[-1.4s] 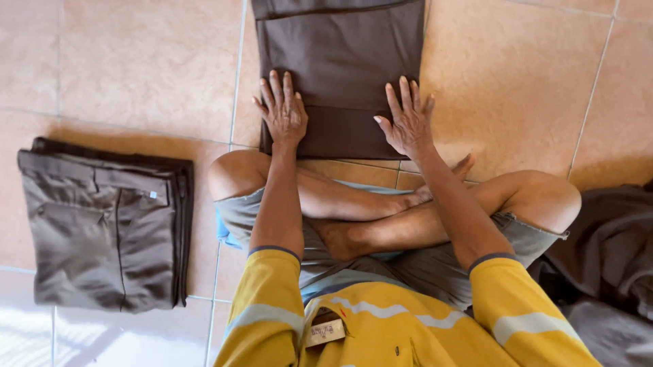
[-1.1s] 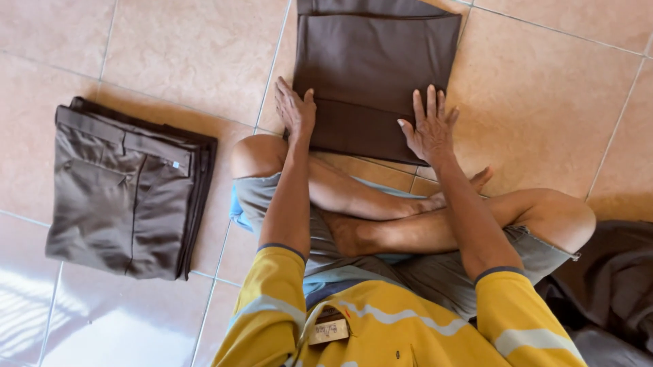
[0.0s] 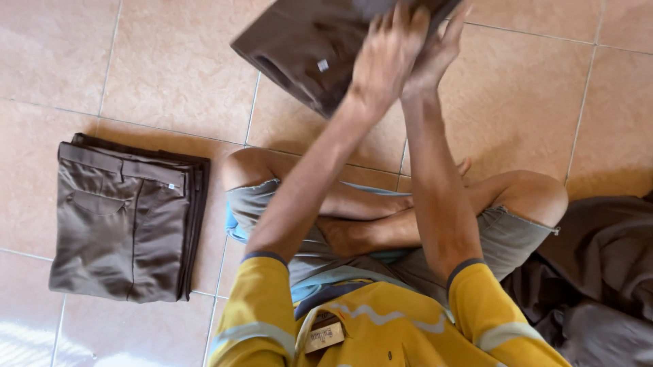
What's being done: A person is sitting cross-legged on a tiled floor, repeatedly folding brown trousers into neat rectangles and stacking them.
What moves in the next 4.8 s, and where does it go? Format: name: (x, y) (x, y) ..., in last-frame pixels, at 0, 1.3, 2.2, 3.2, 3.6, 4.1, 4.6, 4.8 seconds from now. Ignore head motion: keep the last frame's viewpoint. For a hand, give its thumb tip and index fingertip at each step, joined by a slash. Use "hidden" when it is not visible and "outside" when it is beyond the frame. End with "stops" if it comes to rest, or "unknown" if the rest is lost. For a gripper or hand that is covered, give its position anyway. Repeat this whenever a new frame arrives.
folded brown trousers: (342, 41) (379, 63) (373, 82) (372, 76) (375, 86) (341, 84) (334, 85) (334, 84)
left hand: (405, 38)/(416, 24) (298, 94)/(286, 93) (341, 155)/(330, 143) (309, 67)/(292, 49) (327, 137)/(303, 118) (292, 96)/(280, 77) (367, 102)/(366, 79) (367, 102)/(365, 79)

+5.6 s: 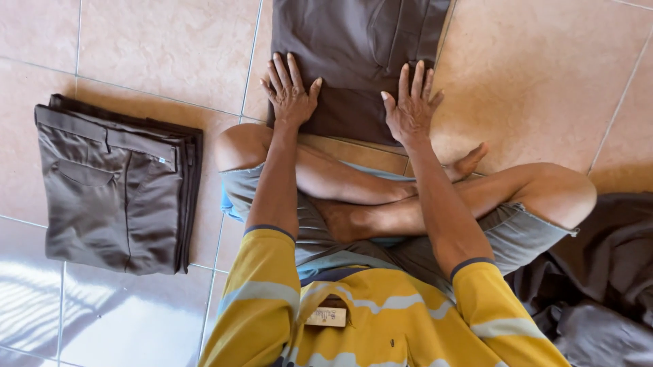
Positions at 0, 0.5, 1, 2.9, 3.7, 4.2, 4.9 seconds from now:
folded brown trousers: (357, 59) (357, 57) (353, 58) (12, 244) (89, 186) stops
left hand: (320, 79)/(289, 56) (283, 78)/(268, 71) (287, 65)/(266, 67) outside/(13, 328) (111, 234)/(77, 259) (212, 97)/(168, 93) outside
right hand: (385, 92)/(407, 65) (414, 88)/(427, 96) (419, 68)/(432, 82) outside/(9, 123) (158, 109)/(154, 71) (346, 31)/outside outside

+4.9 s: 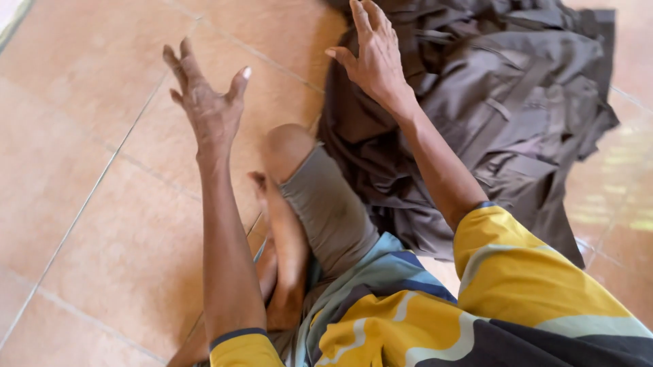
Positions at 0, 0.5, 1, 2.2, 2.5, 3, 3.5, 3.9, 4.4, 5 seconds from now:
brown trousers with red inner label: (490, 102) (490, 102) (367, 66) (434, 43) (389, 3) (175, 38) (143, 168) (155, 182) (138, 218) (124, 233)
left hand: (249, 67)/(180, 42) (472, 112)/(455, 37) (380, 134)/(380, 69) (395, 33)/(410, 20) outside (112, 85)/(91, 59) (124, 285)/(70, 282) (148, 265)/(145, 284) (114, 268)/(111, 270) (104, 279)/(67, 308)
right hand: (327, 49)/outside (443, 161)/(531, 111) (388, 157)/(441, 101) (432, 85)/(468, 89) (427, 40)/(460, 29) (224, 21)/outside (149, 211)/(108, 191) (143, 143)/(182, 105) (164, 262)/(162, 263) (187, 193)/(193, 171)

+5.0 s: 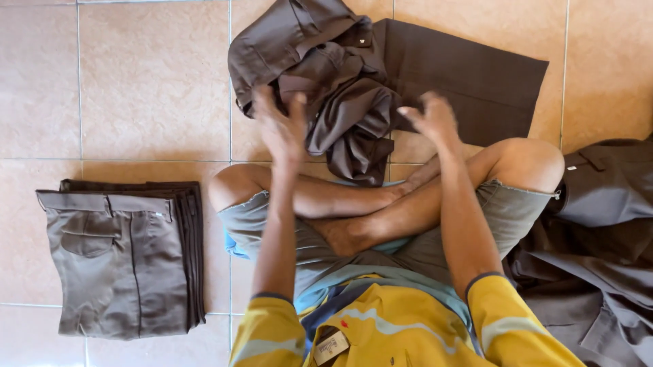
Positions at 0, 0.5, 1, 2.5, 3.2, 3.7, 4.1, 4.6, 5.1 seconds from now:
brown trousers with red inner label: (352, 87) (335, 79) (268, 87) (346, 115) (359, 117) (360, 111) (346, 110) (348, 115) (349, 115)
left hand: (303, 97)/(265, 85) (325, 129)/(332, 111) (314, 111)/(290, 88) (316, 141)/(310, 121) (348, 147)/(338, 137) (340, 150)/(334, 136) (350, 133)/(322, 110) (289, 102)/(284, 92) (310, 122)/(305, 107)
right hand: (402, 110)/(419, 101) (383, 125)/(388, 107) (307, 175)/(303, 168) (418, 87)/(427, 79) (385, 102)/(379, 102) (370, 128)/(370, 124) (373, 117)/(369, 110) (394, 109)/(392, 96) (405, 76)/(398, 71)

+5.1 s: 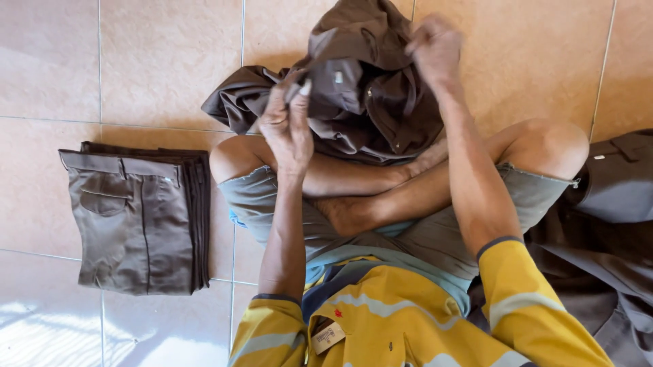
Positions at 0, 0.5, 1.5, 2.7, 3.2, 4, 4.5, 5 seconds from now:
brown trousers with red inner label: (352, 87) (344, 90) (353, 83) (345, 94) (431, 50) (392, 69) (368, 64) (365, 63)
left hand: (307, 88)/(303, 72) (251, 95)/(253, 101) (426, 40)/(432, 17) (409, 56)/(411, 29) (277, 9)/(278, 16) (235, 92)/(228, 88) (238, 94)/(231, 94) (235, 91)/(233, 95)
right hand: (419, 50)/(411, 44) (432, 129)/(417, 98) (453, 85)/(446, 76) (278, 134)/(286, 86) (436, 92)/(435, 84) (472, 100)/(499, 102) (453, 101)/(448, 91) (436, 87)/(438, 77)

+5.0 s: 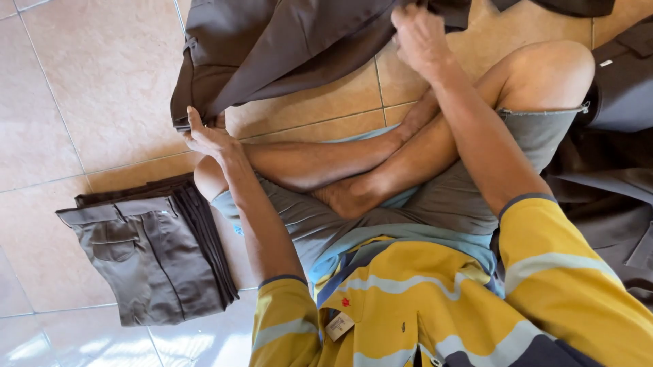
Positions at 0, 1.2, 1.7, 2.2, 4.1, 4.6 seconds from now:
brown trousers with red inner label: (316, 36) (314, 18) (331, 44) (303, 50) (297, 63) (317, 42)
left hand: (189, 109)/(191, 113) (179, 106)/(182, 112) (182, 110)/(180, 112) (172, 119)/(172, 117) stops

